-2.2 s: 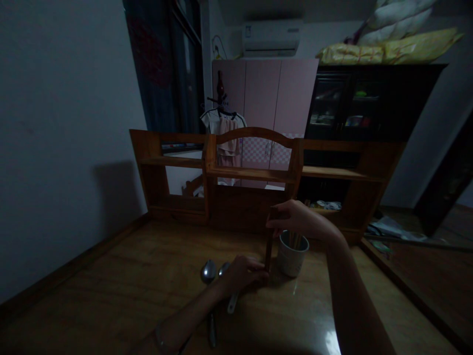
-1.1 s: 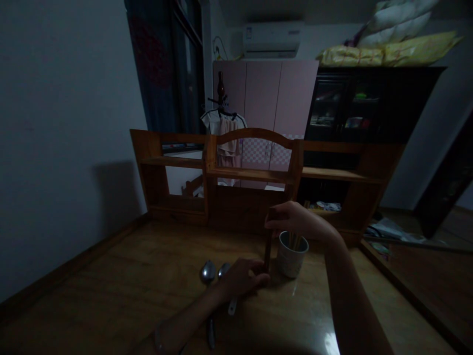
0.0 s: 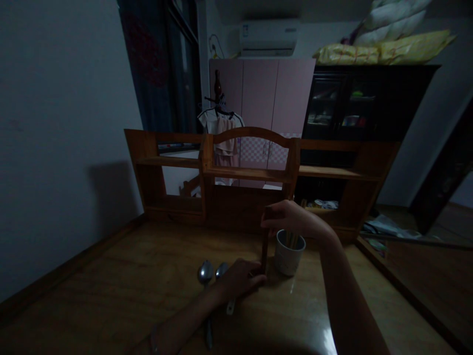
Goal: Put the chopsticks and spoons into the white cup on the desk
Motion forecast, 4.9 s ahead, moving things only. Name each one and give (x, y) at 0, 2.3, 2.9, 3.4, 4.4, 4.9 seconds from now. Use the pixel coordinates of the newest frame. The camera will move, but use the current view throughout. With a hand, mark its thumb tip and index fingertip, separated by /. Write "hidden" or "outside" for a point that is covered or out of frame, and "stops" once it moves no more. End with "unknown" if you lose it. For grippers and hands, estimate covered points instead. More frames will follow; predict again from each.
dark brown chopsticks: (265, 245) (308, 224) (303, 228) (305, 229) (308, 227) (310, 223)
left hand: (266, 277)/(267, 278) (244, 241)/(254, 248) (251, 248)/(256, 250) (251, 248)/(255, 250) (243, 247)/(251, 248) (251, 262)/(246, 257)
right hand: (263, 226)/(265, 227) (312, 207)/(316, 210) (307, 216)/(308, 220) (308, 220)/(305, 223) (309, 216)/(308, 220) (341, 184)/(342, 196)

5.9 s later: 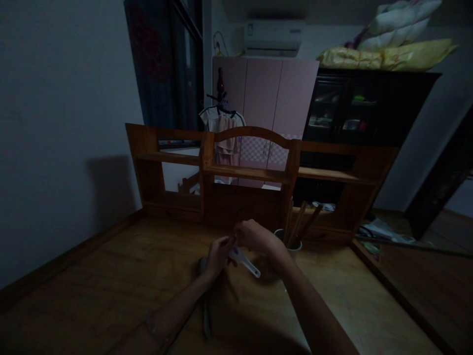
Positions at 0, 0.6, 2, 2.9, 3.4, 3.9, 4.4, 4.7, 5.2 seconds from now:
white ceramic spoon: (244, 260) (256, 215) (280, 235) hidden hidden hidden hidden hidden hidden
left hand: (237, 236)/(236, 247) (220, 228)/(233, 238) (229, 233)/(232, 243) stops
right hand: (241, 242)/(237, 241) (264, 207)/(258, 205) (287, 228)/(282, 225) (286, 229)/(281, 230) (280, 227)/(281, 229) (281, 228)/(280, 227) (288, 225)/(281, 225) (286, 228)/(277, 227) (287, 227)/(279, 228)

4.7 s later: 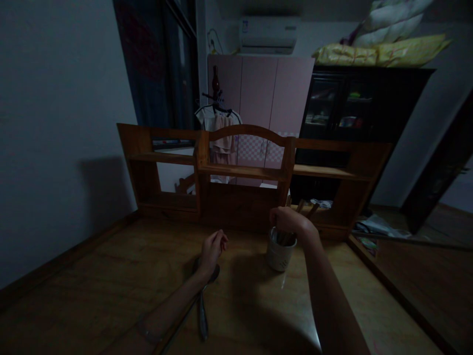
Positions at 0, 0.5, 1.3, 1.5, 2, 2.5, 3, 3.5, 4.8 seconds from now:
metal tablespoon: (202, 304) (202, 304) (202, 304) (202, 304) (202, 304) (193, 309) (215, 300) (237, 252) (276, 230)
left hand: (225, 231)/(226, 241) (224, 231)/(226, 241) (224, 231)/(227, 241) (223, 231)/(227, 241) (212, 239)/(209, 239) (227, 240)/(214, 256) (220, 228)/(220, 244) (201, 226)/(214, 235) (210, 230)/(218, 240)
right hand: (282, 226)/(273, 225) (282, 225)/(275, 226) (280, 223)/(280, 224) (282, 223)/(280, 224) (282, 219)/(275, 218) (273, 219)/(271, 220) (232, 242)/(242, 244) (227, 238)/(229, 242) (280, 228)/(274, 225)

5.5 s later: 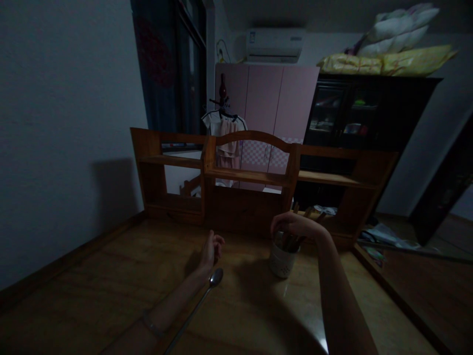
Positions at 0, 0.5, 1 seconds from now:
left hand: (214, 232)/(223, 244) (239, 254)/(234, 264) (235, 253)/(229, 263)
right hand: (281, 231)/(273, 234) (280, 203)/(275, 205) (257, 219)/(249, 222)

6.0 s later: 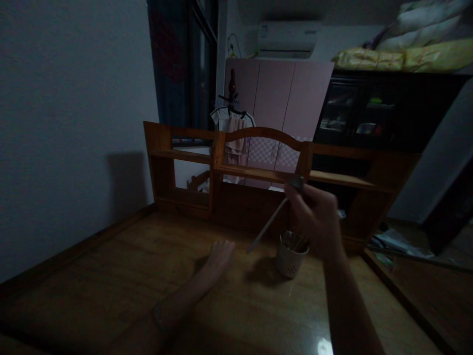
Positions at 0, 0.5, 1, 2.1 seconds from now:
long thin metal spoon: (273, 216) (368, 222) (340, 223) (311, 228)
right hand: (287, 190)/(295, 207) (387, 196)/(394, 216) (366, 205)/(361, 204) (329, 212)/(335, 222)

